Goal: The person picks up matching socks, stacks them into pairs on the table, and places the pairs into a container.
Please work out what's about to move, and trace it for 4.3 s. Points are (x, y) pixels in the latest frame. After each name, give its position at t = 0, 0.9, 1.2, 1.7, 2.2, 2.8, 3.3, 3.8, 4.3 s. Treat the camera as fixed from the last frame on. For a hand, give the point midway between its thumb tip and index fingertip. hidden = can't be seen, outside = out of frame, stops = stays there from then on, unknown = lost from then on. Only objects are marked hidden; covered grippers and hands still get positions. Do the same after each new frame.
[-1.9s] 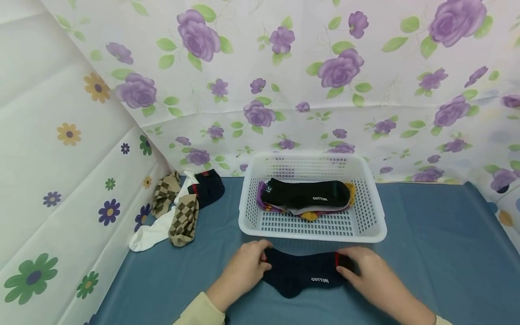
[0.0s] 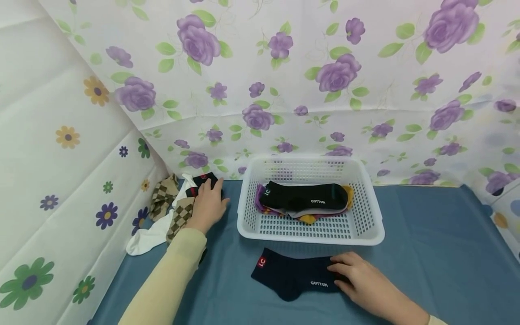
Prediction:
navy sock with red logo: (204, 182) (213, 188) (219, 189) (218, 187) (271, 203) (329, 241) (323, 246) (318, 249) (316, 243)
left hand: (223, 187) (219, 203) (219, 196) (209, 178) (248, 198) (300, 236) (316, 237) (309, 231) (293, 220)
right hand: (326, 273) (335, 266) (337, 265) (334, 265) (322, 262) (314, 252) (312, 259) (312, 252) (324, 263)

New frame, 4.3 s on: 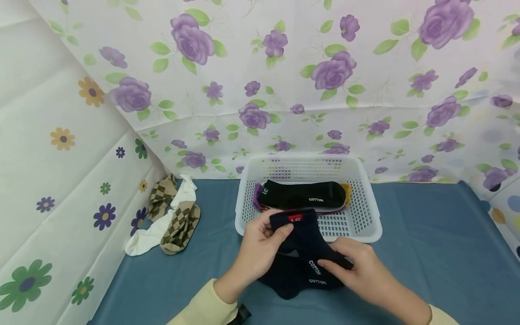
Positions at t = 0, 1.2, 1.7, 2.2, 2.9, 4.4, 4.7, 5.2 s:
navy sock with red logo: (309, 242) (300, 258) (300, 268) stops
left hand: (289, 219) (263, 230) (257, 250) (260, 255) (259, 255) (257, 253) (257, 251) (261, 252)
right hand: (321, 261) (332, 260) (351, 273) (330, 273) (328, 269) (334, 260) (333, 259) (332, 263)

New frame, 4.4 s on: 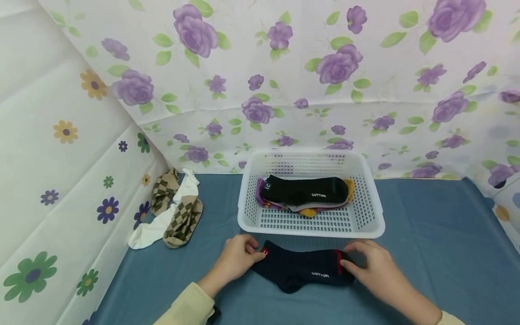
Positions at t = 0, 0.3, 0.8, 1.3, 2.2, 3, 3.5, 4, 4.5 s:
navy sock with red logo: (301, 266) (300, 266) (300, 267) (302, 270) (299, 267) (303, 231) (301, 195) (301, 184) (302, 185)
left hand: (259, 248) (260, 246) (263, 247) (265, 253) (259, 252) (258, 213) (259, 179) (262, 168) (264, 173)
right hand: (336, 256) (336, 254) (334, 259) (333, 261) (337, 262) (342, 232) (340, 193) (330, 181) (329, 180)

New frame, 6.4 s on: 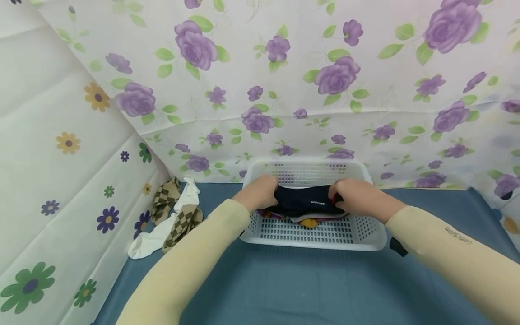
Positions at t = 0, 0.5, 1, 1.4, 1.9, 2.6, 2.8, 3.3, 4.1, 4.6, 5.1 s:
beige and brown argyle sock: (184, 225) (184, 225) (184, 225) (184, 225) (184, 225) (188, 225) (188, 220) (195, 204) (316, 240) (313, 245) (313, 263)
left hand: (274, 195) (273, 199) (262, 227) (258, 239) (197, 225) (186, 232) (183, 227) (192, 209) (299, 243) (308, 243) (308, 246)
right hand: (328, 202) (346, 208) (363, 233) (364, 240) (368, 263) (358, 271) (359, 271) (351, 265) (310, 249) (309, 242) (304, 254)

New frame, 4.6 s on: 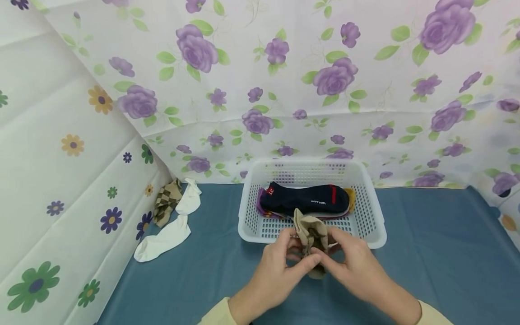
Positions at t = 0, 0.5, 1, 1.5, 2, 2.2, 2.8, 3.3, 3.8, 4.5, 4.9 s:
beige and brown argyle sock: (311, 239) (313, 257) (312, 256) (309, 252) (313, 241) (312, 243) (309, 253) (313, 267) (309, 280) stops
left hand: (308, 240) (308, 244) (291, 234) (254, 218) (247, 227) (244, 225) (234, 231) (243, 248) (243, 264) (249, 257) (266, 265)
right hand: (309, 240) (304, 252) (323, 238) (342, 224) (362, 221) (366, 224) (376, 233) (376, 251) (360, 263) (360, 261) (339, 272)

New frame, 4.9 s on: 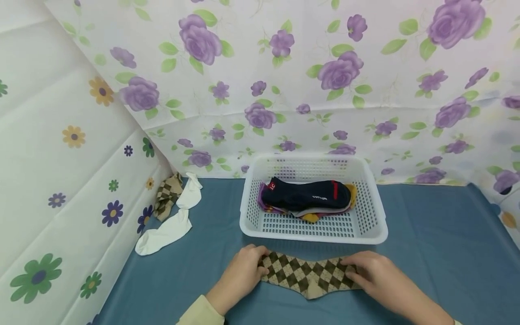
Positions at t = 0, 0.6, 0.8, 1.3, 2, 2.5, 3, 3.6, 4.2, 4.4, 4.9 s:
beige and brown argyle sock: (167, 195) (167, 195) (167, 195) (167, 195) (175, 179) (175, 185) (170, 183) (168, 168) (222, 181) (248, 194) (307, 240)
left hand: (267, 260) (266, 263) (266, 262) (223, 219) (175, 182) (171, 191) (168, 190) (167, 168) (208, 181) (233, 195) (285, 238)

